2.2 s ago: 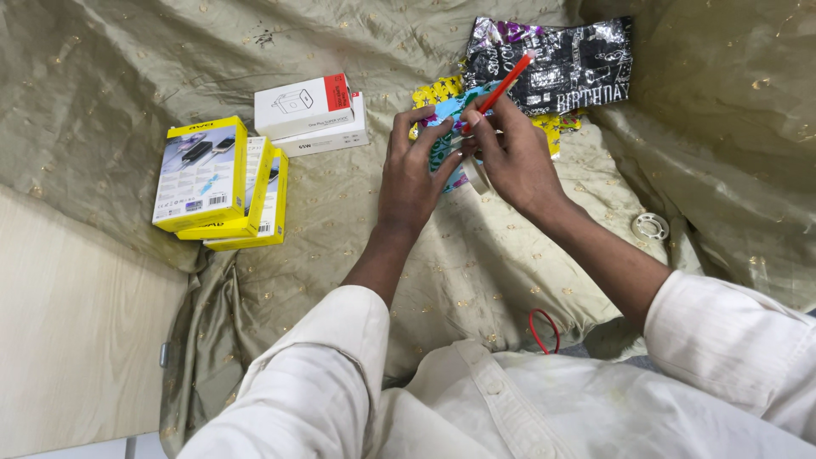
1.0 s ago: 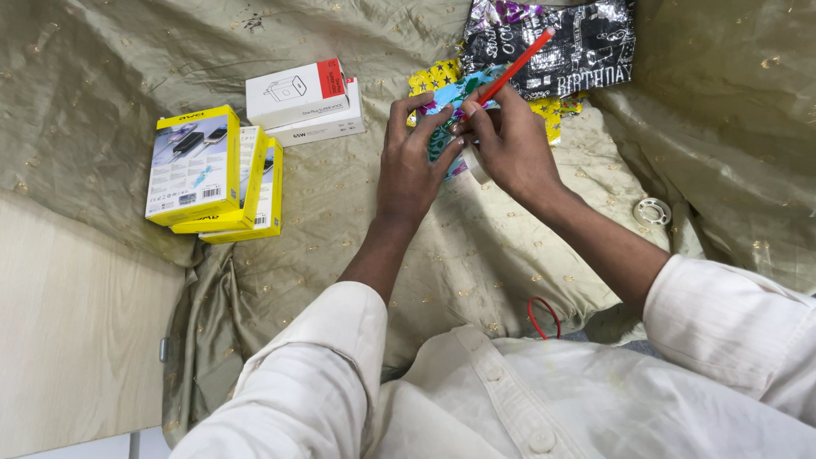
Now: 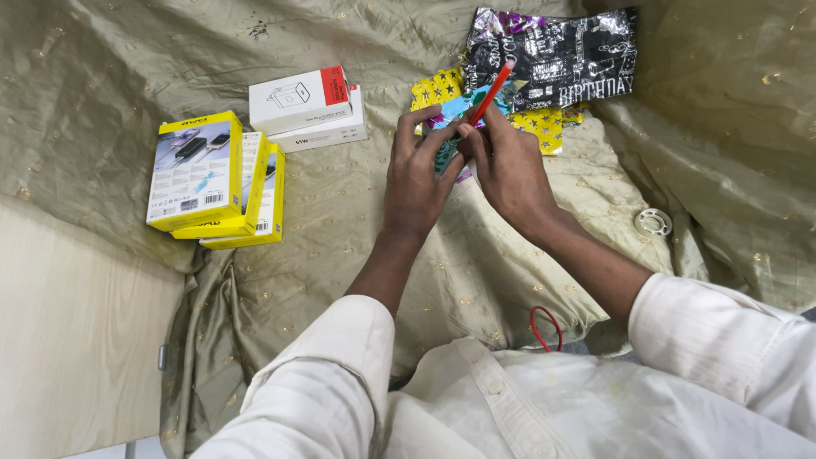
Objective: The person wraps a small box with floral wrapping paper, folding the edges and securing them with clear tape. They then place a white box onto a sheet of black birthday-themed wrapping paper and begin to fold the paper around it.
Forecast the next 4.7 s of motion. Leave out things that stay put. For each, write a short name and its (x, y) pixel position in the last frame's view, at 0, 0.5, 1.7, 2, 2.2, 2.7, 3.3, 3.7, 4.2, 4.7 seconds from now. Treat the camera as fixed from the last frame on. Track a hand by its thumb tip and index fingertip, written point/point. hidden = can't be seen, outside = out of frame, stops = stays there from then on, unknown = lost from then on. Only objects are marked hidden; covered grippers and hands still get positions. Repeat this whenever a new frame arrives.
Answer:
red pencil: (491, 94) (486, 106) (483, 104) (484, 106) (486, 105) (490, 102) (488, 113) (513, 116) (551, 109) (519, 100)
right hand: (466, 127)/(467, 119) (464, 133)/(465, 124) (461, 131)/(463, 122) (462, 131)/(464, 124) (464, 131)/(466, 124) (465, 129)/(468, 122) (466, 132)/(469, 125) (477, 142)/(483, 134) (528, 130)/(515, 130) (466, 127)/(500, 129)

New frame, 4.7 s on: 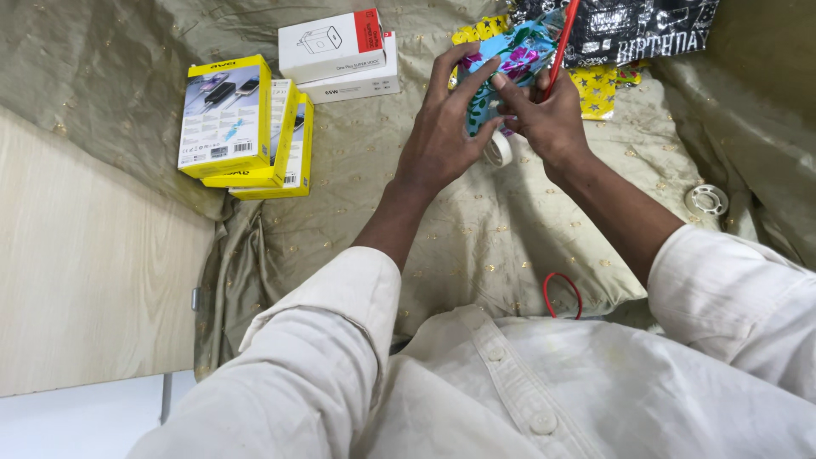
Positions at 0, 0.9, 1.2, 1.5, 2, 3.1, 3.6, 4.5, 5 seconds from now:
box wrapped in blue floral paper: (501, 74) (498, 79) (500, 91) (494, 99) (475, 102) (465, 109) (467, 103) (474, 104) (480, 106)
red pencil: (561, 46) (562, 61) (595, 68) (641, 60) (571, 121) (534, 159) stops
roll of clear tape: (498, 149) (514, 133) (548, 136) (571, 118) hidden (589, 176) stops
left hand: (499, 123)/(498, 56) (493, 99)/(491, 54) (498, 97)/(484, 57) (498, 70)/(476, 31) (475, 82)/(467, 42) (471, 90)/(464, 46) (475, 94)/(469, 48) (475, 92)/(470, 44) (499, 78)/(481, 44)
right hand: (499, 79)/(535, 85) (500, 107)/(533, 97) (547, 111)/(551, 107) (565, 87)/(601, 81) (562, 171)/(583, 151) (492, 64)/(500, 59) (498, 63)/(508, 60) (502, 61)/(492, 47) (498, 62)/(495, 51)

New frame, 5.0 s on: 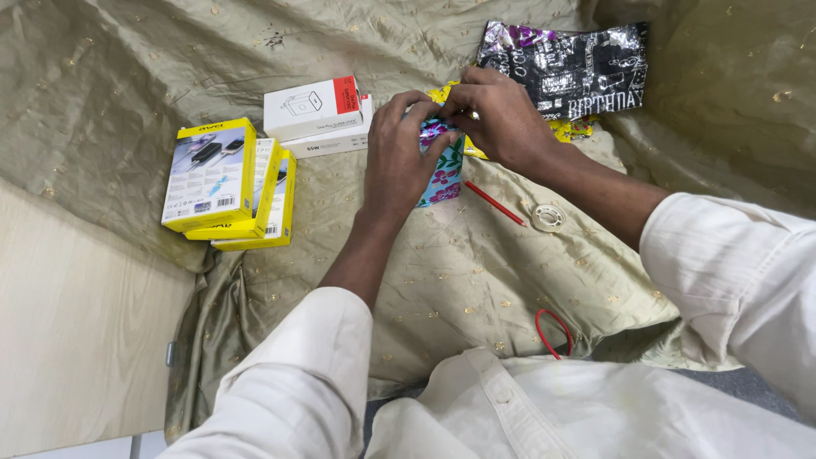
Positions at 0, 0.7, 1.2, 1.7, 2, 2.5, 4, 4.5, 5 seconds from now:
box wrapped in blue floral paper: (441, 161) (445, 155) (447, 159) (445, 159) (444, 163) (444, 159) (455, 160) (455, 164) (445, 220)
roll of clear tape: (548, 218) (548, 218) (548, 218) (549, 218) (550, 218) (551, 217) (494, 184) (498, 193) (490, 180)
left hand: (455, 136)/(436, 108) (456, 131)/(444, 122) (454, 136)/(446, 127) (451, 141)/(453, 118) (451, 145)/(454, 128) (449, 138)/(450, 125) (467, 186)/(473, 170) (461, 192)/(472, 177) (464, 168)/(462, 154)
right hand: (454, 122)/(449, 113) (465, 138)/(457, 120) (470, 135)/(463, 124) (467, 140)/(465, 126) (482, 135)/(484, 122) (559, 211)/(565, 210) (480, 160)/(485, 164) (483, 169)/(488, 179) (475, 149)/(476, 162)

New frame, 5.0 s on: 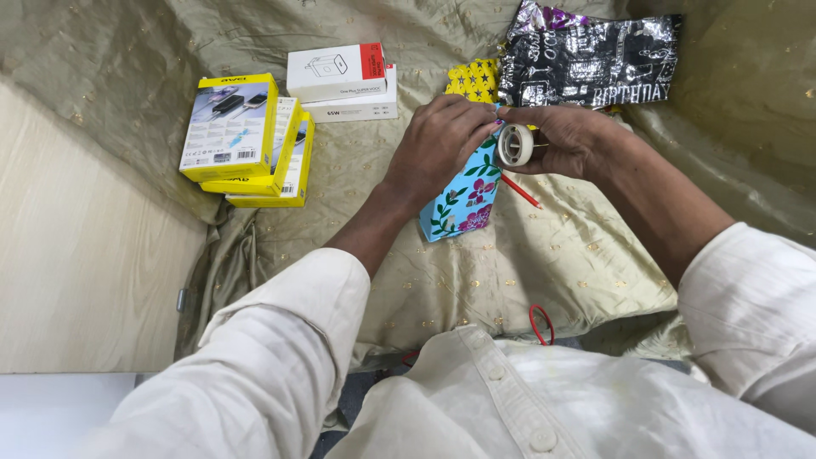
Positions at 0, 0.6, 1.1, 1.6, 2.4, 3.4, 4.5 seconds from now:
box wrapped in blue floral paper: (464, 182) (456, 162) (457, 162) (458, 158) stops
red pencil: (518, 189) (518, 189) (518, 189) (518, 189) (518, 189) (553, 116) (541, 103)
roll of clear tape: (515, 145) (492, 147) (490, 158) (482, 170) (486, 189) (475, 177) (470, 177)
left hand: (491, 129)/(490, 114) (467, 134)/(465, 123) (470, 133)/(473, 111) (472, 142)/(480, 112) (482, 153)/(475, 119) (482, 147)/(466, 112) (484, 145)/(470, 114)
right hand: (502, 111)/(501, 126) (490, 121)/(488, 118) (485, 134)/(497, 137) (485, 136)/(483, 166) (513, 146)/(484, 192) (518, 129)/(529, 120) (516, 121)/(522, 116)

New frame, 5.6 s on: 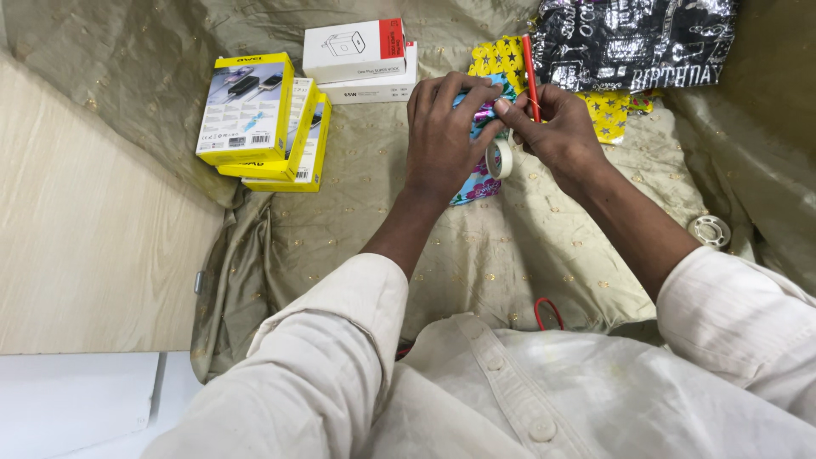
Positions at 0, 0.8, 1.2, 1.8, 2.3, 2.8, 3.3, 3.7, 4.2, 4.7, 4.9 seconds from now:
box wrapped in blue floral paper: (479, 138) (474, 138) (466, 131) (447, 141) (463, 146) (471, 143) (468, 149) (467, 147) (464, 151) (439, 141) (426, 163)
red pencil: (530, 79) (539, 115) (551, 171) (560, 179) stops
roll of clear tape: (498, 159) (495, 159) (497, 146) (408, 120) (432, 181) (471, 163) (496, 154) (531, 158) (557, 216) stops
left hand: (499, 127)/(497, 89) (504, 139)/(491, 74) (503, 114)/(456, 53) (382, 104)/(379, 108) (417, 164)/(380, 147) (450, 147)/(436, 136) (472, 157)/(466, 152) (449, 168)/(437, 153) (407, 162)/(395, 169) (389, 125)/(366, 120) (386, 138)/(357, 147)
right hand: (498, 106)/(511, 112) (523, 133)/(521, 138) (556, 184)/(562, 164) (488, 157)/(495, 139) (543, 167)/(541, 141) (467, 167)/(464, 160) (502, 162)/(496, 145) (540, 164)/(539, 151) (574, 186)/(574, 182) (498, 161)/(498, 183) (490, 185)/(497, 196)

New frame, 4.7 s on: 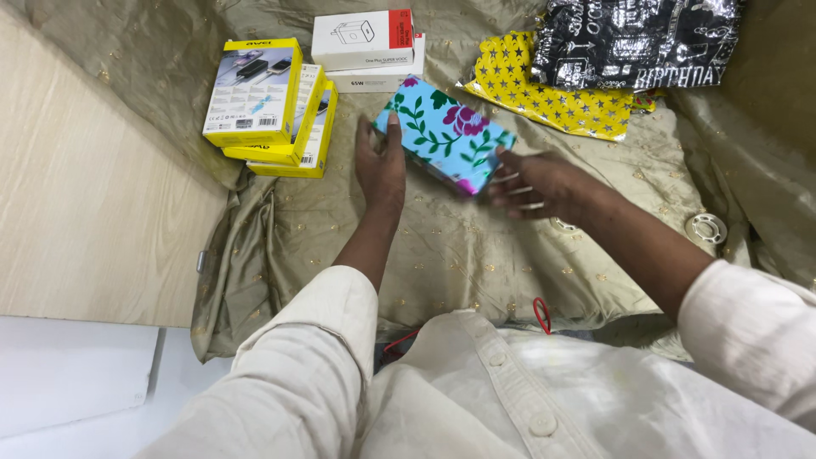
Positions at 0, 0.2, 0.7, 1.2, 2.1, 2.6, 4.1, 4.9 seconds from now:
box wrapped in blue floral paper: (444, 134) (430, 156) (439, 152) (438, 143) (275, 250) (258, 233) (251, 226) (270, 229)
roll of clear tape: (565, 223) (565, 223) (565, 223) (565, 223) (565, 223) (565, 223) (565, 223) (585, 213)
left hand: (392, 115)/(369, 109) (389, 128)/(359, 137) (424, 160)/(408, 151) (418, 166)/(395, 169) (246, 281)/(241, 287) (238, 271)/(199, 259) (309, 262)/(242, 229) (420, 235)/(406, 208)
right hand: (503, 156)/(502, 179) (494, 180)/(501, 191) (458, 177)/(464, 179) (461, 181)/(465, 168) (297, 288)/(311, 252) (278, 273)/(285, 245) (392, 241)/(378, 226) (578, 223)/(592, 211)

